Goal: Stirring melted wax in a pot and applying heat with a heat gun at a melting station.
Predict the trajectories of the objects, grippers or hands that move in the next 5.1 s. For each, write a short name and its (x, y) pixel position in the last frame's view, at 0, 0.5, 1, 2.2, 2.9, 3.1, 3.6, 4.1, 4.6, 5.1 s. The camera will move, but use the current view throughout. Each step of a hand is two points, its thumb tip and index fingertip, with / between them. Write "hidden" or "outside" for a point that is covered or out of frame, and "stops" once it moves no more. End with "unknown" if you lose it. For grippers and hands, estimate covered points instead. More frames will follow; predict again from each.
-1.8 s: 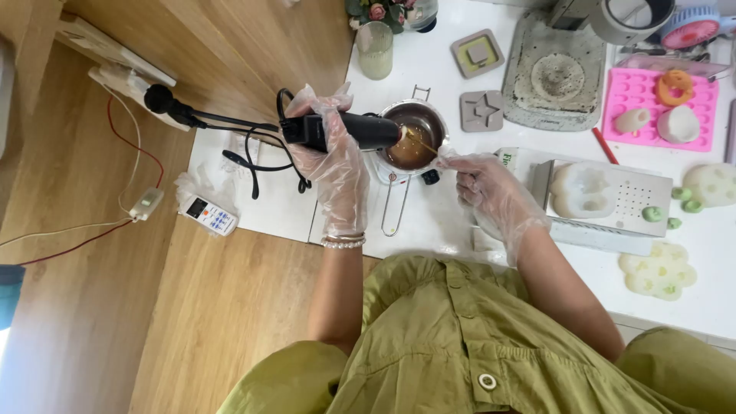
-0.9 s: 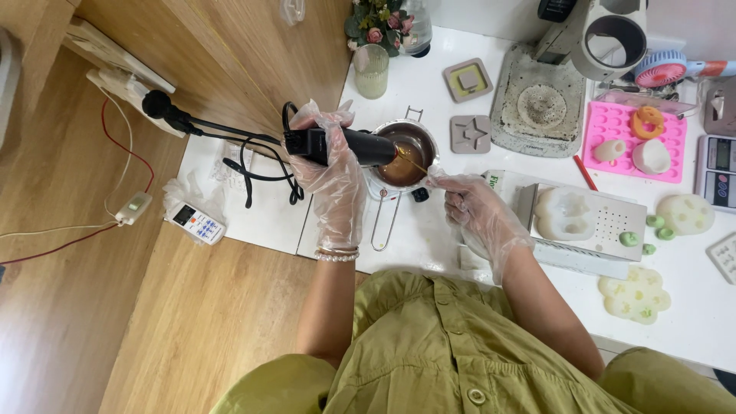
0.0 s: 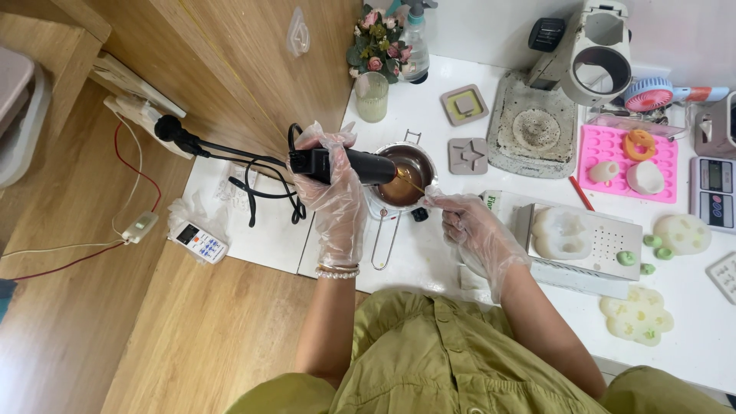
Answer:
right hand: (438, 199)/(429, 205) (437, 199)/(428, 206) (439, 202)/(430, 209) (448, 207)/(434, 210) (444, 212)/(432, 215) (443, 211)/(432, 215) (434, 206)/(426, 209) (431, 202)/(427, 204) (424, 207)/(421, 206) (425, 209)/(426, 212)

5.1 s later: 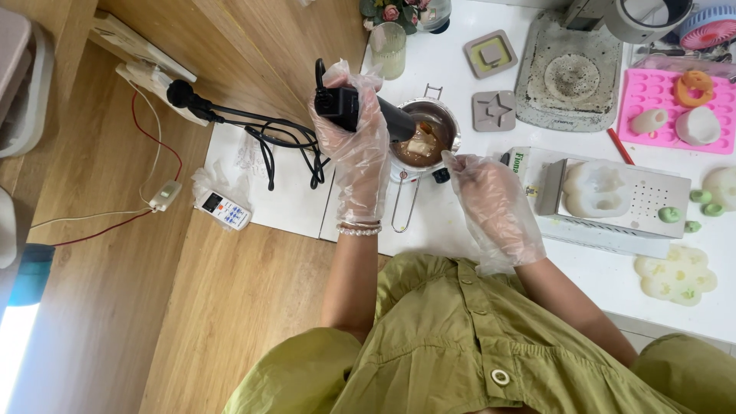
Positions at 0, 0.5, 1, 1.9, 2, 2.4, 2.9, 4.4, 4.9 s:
right hand: (454, 167)/(454, 171) (457, 150)/(471, 166) (460, 154)/(469, 162) (461, 146)/(464, 163) (457, 144)/(460, 161) (456, 130)/(462, 147) (439, 131)/(448, 137) (477, 150)/(470, 158) (476, 155)/(475, 159)

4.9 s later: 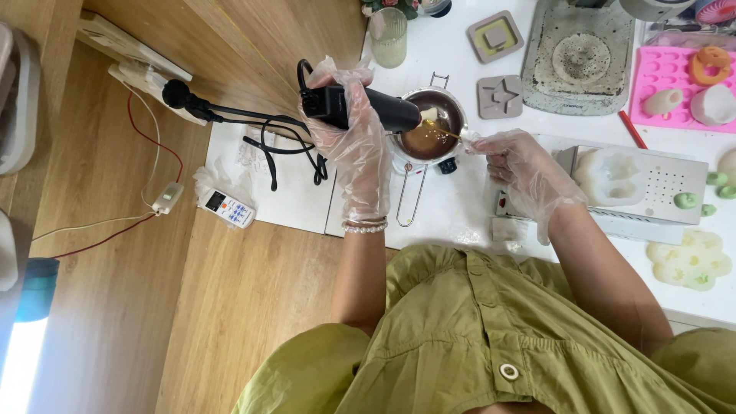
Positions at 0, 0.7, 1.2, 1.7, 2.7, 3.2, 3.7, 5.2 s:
black heat gun with red nozzle: (362, 109) (372, 114) (337, 117) (339, 118) (339, 117) (338, 119) (339, 116) (317, 135)
small gold stirring spoon: (451, 135) (459, 128) (449, 124) (446, 126) (440, 120) (432, 115) (448, 108) (476, 146)
left hand: (359, 85)/(334, 77) (369, 89)/(345, 79) (321, 98)/(296, 89) (324, 98)/(300, 85) (325, 97)/(304, 90) (324, 100)/(302, 92) (325, 97)/(308, 92) (241, 152)/(258, 126)
right hand: (477, 144)/(477, 148) (474, 133)/(481, 149) (465, 124)/(480, 136) (463, 126)/(479, 134) (461, 125)/(471, 133) (452, 128)/(463, 134) (470, 111)/(470, 115) (502, 170)/(496, 171)

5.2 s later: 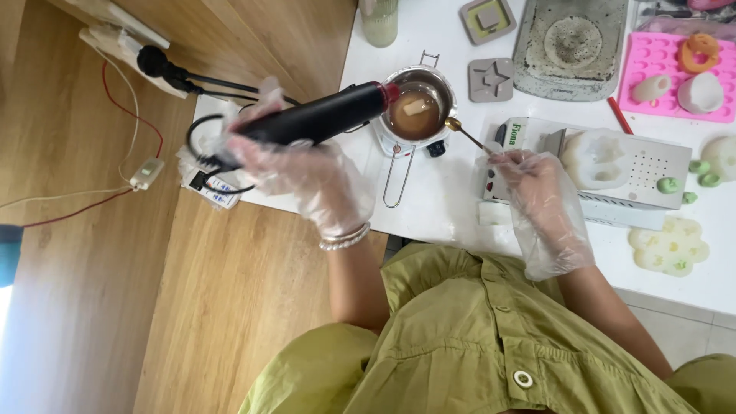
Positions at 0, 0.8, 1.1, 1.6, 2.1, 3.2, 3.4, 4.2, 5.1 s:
black heat gun with red nozzle: (313, 122) (279, 212) (278, 198) (274, 215) stops
small gold stirring spoon: (473, 138) (449, 112) (450, 109) (454, 126) (449, 110) (437, 115) (427, 120) (422, 117) (428, 127)
left hand: (234, 138)/(250, 111) (297, 191)/(289, 192) (292, 172)/(283, 184) (328, 179)/(324, 206) (435, 167)/(440, 172) (440, 155)/(440, 173) (436, 161)/(436, 167) (435, 165)/(434, 167) (438, 164)/(440, 172)
right hand: (498, 162)/(491, 164) (466, 111)/(472, 125) (468, 105)/(477, 125) (463, 126)/(463, 133) (469, 116)/(472, 126) (461, 143)/(459, 134) (452, 148)/(455, 150) (451, 146)/(451, 144) (453, 158)/(453, 157)

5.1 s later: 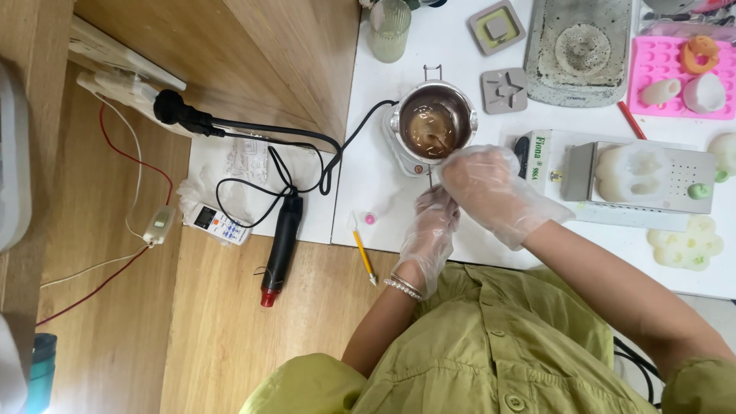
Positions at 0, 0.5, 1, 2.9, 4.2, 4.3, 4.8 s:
small gold stirring spoon: (444, 148) (436, 140) (442, 138) (448, 155) (463, 150) (458, 153) (445, 156)
left hand: (452, 182)/(454, 190) (467, 203)/(465, 205) (449, 178)/(453, 182) (455, 180)/(455, 189) (457, 178)/(461, 186) (456, 177)/(461, 185) (455, 185)/(454, 184)
right hand: (472, 181)/(472, 179) (459, 174)/(461, 170) (470, 169)/(472, 162) (473, 180)/(475, 176) (485, 167)/(479, 157) (481, 170)/(478, 157) (472, 178)/(472, 169)

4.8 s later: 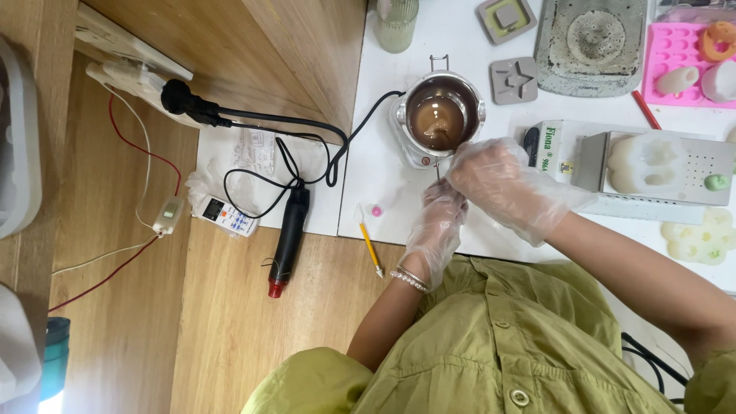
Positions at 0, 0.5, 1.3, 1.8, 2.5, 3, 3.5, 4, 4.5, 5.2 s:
small gold stirring spoon: (450, 148) (460, 143) (452, 141) (446, 144) (438, 142) (445, 127) (440, 137) (443, 133) (440, 140) (430, 145)
left hand: (461, 178)/(460, 177) (463, 174)/(466, 175) (462, 169)/(467, 175) (463, 180)/(460, 179) (454, 197)/(448, 187) (458, 184)/(458, 182) (455, 200)/(450, 188) (464, 208)/(453, 186) (459, 204)/(454, 192) (439, 206)/(439, 203)
right hand: (478, 171)/(477, 162) (480, 155)/(483, 158) (475, 173)/(477, 168) (484, 168)/(483, 165) (474, 176)/(472, 171) (475, 166)/(473, 164) (474, 172)/(474, 169) (467, 168)/(467, 164) (471, 176)/(473, 175) (471, 189)/(466, 178)

